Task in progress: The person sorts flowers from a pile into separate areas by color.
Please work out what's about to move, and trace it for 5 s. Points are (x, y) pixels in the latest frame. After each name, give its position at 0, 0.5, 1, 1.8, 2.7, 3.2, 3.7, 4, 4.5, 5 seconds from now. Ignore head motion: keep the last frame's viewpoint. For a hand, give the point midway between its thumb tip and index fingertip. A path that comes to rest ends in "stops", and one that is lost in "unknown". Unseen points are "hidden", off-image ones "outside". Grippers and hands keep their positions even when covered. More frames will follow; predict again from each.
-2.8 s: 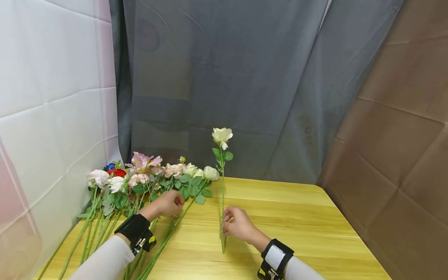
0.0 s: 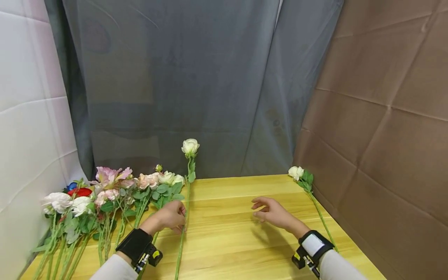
long-stemmed cream rose: (188, 201) (201, 194) (208, 192) (252, 191) (315, 202) (311, 213) stops
leafy cream rose: (158, 212) (158, 212) (158, 212) (158, 212) hidden hidden (160, 207) (166, 207) (183, 206) (194, 203)
left hand: (190, 219) (206, 208) (212, 206) (154, 222) unknown
right hand: (258, 208) (213, 224) (213, 230) (260, 222) (325, 228) (327, 238) unknown

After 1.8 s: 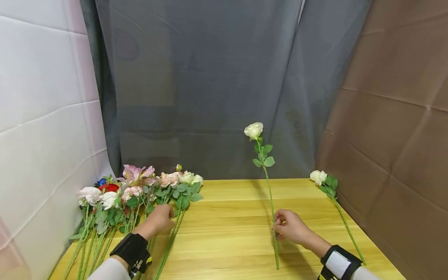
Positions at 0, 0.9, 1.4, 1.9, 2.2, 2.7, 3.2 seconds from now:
long-stemmed cream rose: (270, 193) (340, 209) (334, 220) stops
leafy cream rose: (178, 212) hidden hidden (179, 205) (185, 205) (201, 205) (211, 202)
right hand: (279, 226) (350, 237) (353, 248) unknown

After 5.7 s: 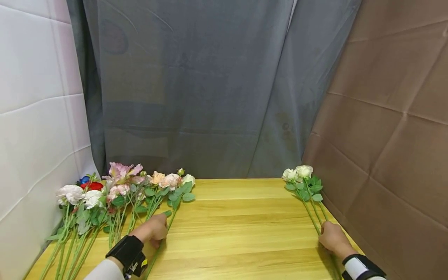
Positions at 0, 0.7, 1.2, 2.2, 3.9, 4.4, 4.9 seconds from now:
pale cream rose: (172, 218) (182, 212) (207, 204) (223, 201) (322, 210) (322, 212) (322, 214)
purple-pink iris: (123, 174) (123, 174) (123, 174) (123, 174) (124, 175) (127, 171) (139, 164)
left hand: (169, 231) (179, 223) (210, 210) (224, 204) (149, 220) (143, 213) (153, 208)
right hand: (328, 236) (295, 224) (239, 220) (228, 229) (336, 239) unknown

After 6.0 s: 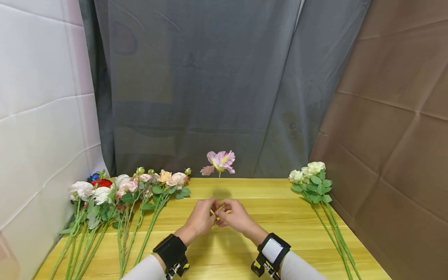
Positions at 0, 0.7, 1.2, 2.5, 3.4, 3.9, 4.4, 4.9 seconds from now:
purple-pink iris: (220, 169) (229, 171) (271, 173) (273, 182) (262, 184) stops
short light pink flower spray: (127, 197) (127, 197) (127, 197) (129, 197) (133, 171) (167, 166) (198, 167) (217, 167)
left hand: (222, 213) (204, 214) (150, 212) (130, 226) (137, 199) (173, 191) (204, 191) (201, 193)
right hand: (220, 210) (241, 213) (281, 211) (291, 210) (282, 199) (230, 208) (206, 218) (228, 213)

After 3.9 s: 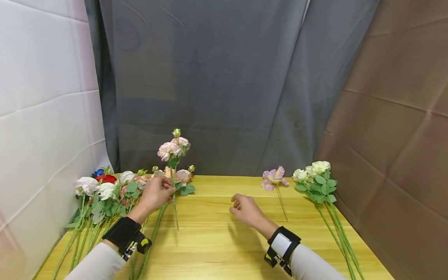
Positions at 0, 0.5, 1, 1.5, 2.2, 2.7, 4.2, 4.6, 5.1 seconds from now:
short light pink flower spray: (173, 163) (204, 164) (223, 165) (269, 167) (284, 172) (283, 176) (281, 188) stops
coral pink flower spray: (128, 203) (128, 203) (128, 203) (128, 203) (128, 203) (130, 203) (130, 195) (150, 188) (181, 184)
left hand: (178, 189) (210, 189) (206, 190) (161, 205) (148, 216) (127, 220) (131, 219) (150, 209) (183, 202)
right hand: (235, 207) (211, 216) (233, 211) (277, 209) (298, 211) (295, 213) (294, 212) (282, 200) (240, 210)

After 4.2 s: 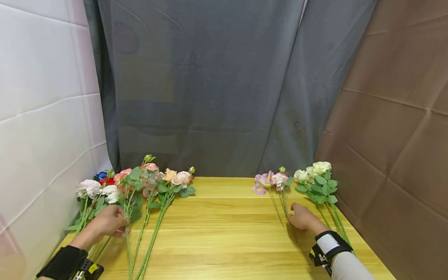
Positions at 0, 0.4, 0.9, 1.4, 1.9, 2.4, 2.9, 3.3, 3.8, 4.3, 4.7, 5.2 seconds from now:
coral pink flower spray: (130, 198) (150, 191) (181, 186) (205, 184) (219, 183) (257, 179) (270, 184) (268, 189) (268, 195) stops
long pale blush flower spray: (148, 207) (148, 207) (148, 207) (148, 207) (148, 207) (148, 207) (148, 207) (148, 207) (145, 208) (143, 201) (156, 188) (192, 184)
left hand: (132, 221) (150, 211) (183, 204) (210, 200) (213, 198) (171, 210) (151, 218) (140, 225) (139, 230) (140, 220) (157, 205) (196, 202)
right hand: (294, 213) (282, 201) (240, 211) (216, 229) (234, 226) (268, 217) (284, 215) (282, 217) (281, 218) (283, 210) (264, 204) (215, 220)

